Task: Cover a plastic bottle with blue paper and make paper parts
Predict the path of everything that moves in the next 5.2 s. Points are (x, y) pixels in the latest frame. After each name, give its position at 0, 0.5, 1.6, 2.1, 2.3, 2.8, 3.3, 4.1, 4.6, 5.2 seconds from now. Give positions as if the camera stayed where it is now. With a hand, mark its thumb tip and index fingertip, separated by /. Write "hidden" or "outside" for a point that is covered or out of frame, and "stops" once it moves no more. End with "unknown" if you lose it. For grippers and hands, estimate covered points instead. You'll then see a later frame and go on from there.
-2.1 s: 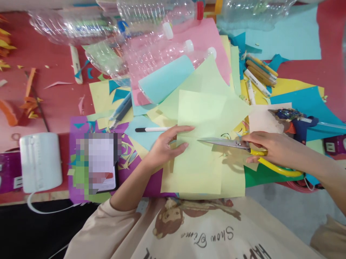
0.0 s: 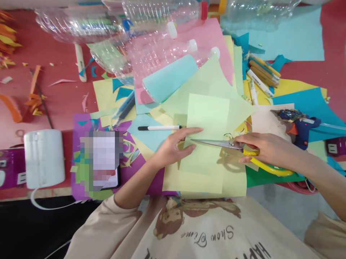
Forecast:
scissors with red and yellow handles: (239, 146) (238, 146) (242, 142) (250, 133) (249, 133) (251, 131) stops
small light green craft paper: (208, 118) (208, 118) (197, 109) (195, 113) (196, 119) (202, 126) (202, 125) (201, 125) (203, 126) (202, 128)
light green paper offcut: (201, 159) (199, 161) (197, 151) stops
left hand: (193, 145)/(201, 130) (194, 145)/(202, 129) (190, 138)/(194, 121) (184, 129)/(184, 125) (185, 129)/(171, 106) (202, 128)/(196, 129) (196, 123)/(197, 123) (200, 129)/(200, 118) (201, 126)/(200, 125) (200, 129)/(201, 130)
right hand: (236, 157)/(231, 143) (234, 158)/(231, 143) (239, 153)/(239, 141) (251, 146)/(253, 130) (255, 145)/(254, 128) (208, 127)/(207, 127) (208, 124)/(207, 122) (205, 124)/(202, 124) (206, 128)/(204, 125) (204, 131)/(203, 131)

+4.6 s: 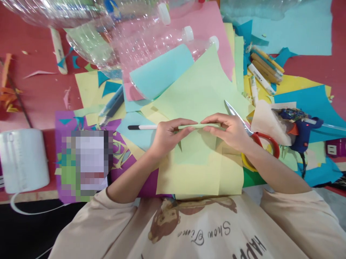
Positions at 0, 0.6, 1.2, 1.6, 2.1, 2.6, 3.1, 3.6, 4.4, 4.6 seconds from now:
small light green craft paper: (199, 127) (198, 129) (198, 125) (197, 132) (199, 126) (199, 129) (198, 128) (198, 134) (198, 129) (199, 127)
left hand: (197, 127)/(196, 125) (196, 129)/(197, 130) (187, 122)/(188, 120) (183, 119)/(185, 116) (194, 128)/(194, 123) (197, 129)/(197, 128) (189, 124)/(189, 121) (187, 123)/(189, 120) (193, 125)/(195, 124) (194, 127)/(197, 125)
right hand: (203, 129)/(200, 125) (200, 132)/(199, 132) (208, 123)/(206, 121) (211, 119)/(208, 118) (203, 127)/(200, 125) (202, 129)/(200, 129) (207, 123)/(205, 121) (209, 121)/(206, 120) (206, 126)/(203, 123) (204, 128)/(201, 127)

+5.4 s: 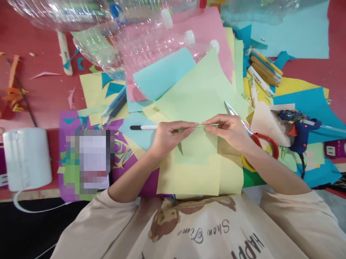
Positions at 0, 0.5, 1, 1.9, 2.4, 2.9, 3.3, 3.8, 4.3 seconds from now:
small light green craft paper: (200, 127) (200, 129) (200, 138) (198, 138) (199, 140) (200, 141) (200, 140) (200, 139) (199, 137)
left hand: (194, 129)/(198, 125) (196, 128)/(196, 124) (197, 129)/(198, 127) (189, 122)/(187, 126) (196, 128)/(197, 127) (196, 129)/(196, 126) (196, 126)/(197, 126) (193, 126)/(197, 123) (193, 127)/(193, 125)

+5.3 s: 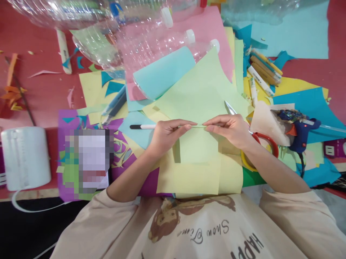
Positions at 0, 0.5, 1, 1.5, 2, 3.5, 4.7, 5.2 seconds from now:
small light green craft paper: (199, 139) (200, 136) (199, 137) (199, 138) (200, 138) (199, 128) (199, 127) (198, 136)
right hand: (205, 129)/(202, 127) (206, 127)/(203, 125) (206, 127)/(203, 125) (204, 131)/(202, 128) (205, 129)/(202, 129) (203, 129)/(200, 127) (202, 128)/(205, 136) (201, 130)/(203, 135)

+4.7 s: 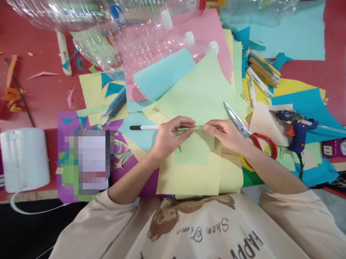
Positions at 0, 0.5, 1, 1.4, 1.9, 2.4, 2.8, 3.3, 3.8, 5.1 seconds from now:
small light green craft paper: (199, 128) (198, 137) (200, 129) (200, 127) (203, 127) (209, 129) (209, 137) (206, 131) (208, 130) (206, 134)
left hand: (199, 129)/(194, 124) (196, 127)/(193, 124) (196, 129)/(198, 128) (197, 132)/(193, 128) (198, 132)/(191, 129) (204, 137)/(194, 132) (205, 164)/(205, 115) (206, 157)/(198, 109) (205, 153)/(207, 114) (207, 160)/(203, 116)
right hand: (201, 129)/(204, 137) (200, 131)/(202, 136) (203, 131)/(204, 131) (204, 126)/(204, 129) (203, 129)/(204, 128) (202, 132)/(204, 132) (201, 131)/(199, 135) (200, 129)/(217, 139) (200, 130)/(219, 136) (200, 138)/(198, 145)

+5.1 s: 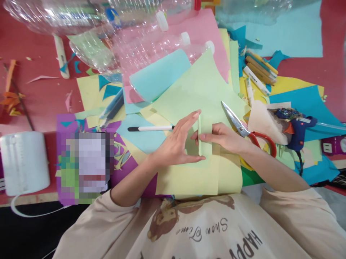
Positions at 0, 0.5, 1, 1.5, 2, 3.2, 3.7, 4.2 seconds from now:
small light green craft paper: (203, 134) (203, 132) (204, 132) (200, 132) (198, 132) (195, 131) stops
dark blue hot glue gun: (300, 127) (300, 127) (300, 127) (300, 127) (300, 127) (300, 129) (314, 122) hidden
left hand: (205, 160)/(199, 116) (205, 157)/(196, 113) (205, 155)/(201, 116) (195, 129)/(195, 133) (202, 131)/(193, 131) (196, 131)/(193, 131) stops
right hand: (198, 138)/(196, 145) (199, 131)/(212, 142) (195, 138)/(208, 141) (194, 138)/(206, 143) (193, 138)/(208, 143) (283, 137)/(299, 133) (289, 130)/(306, 124) unknown

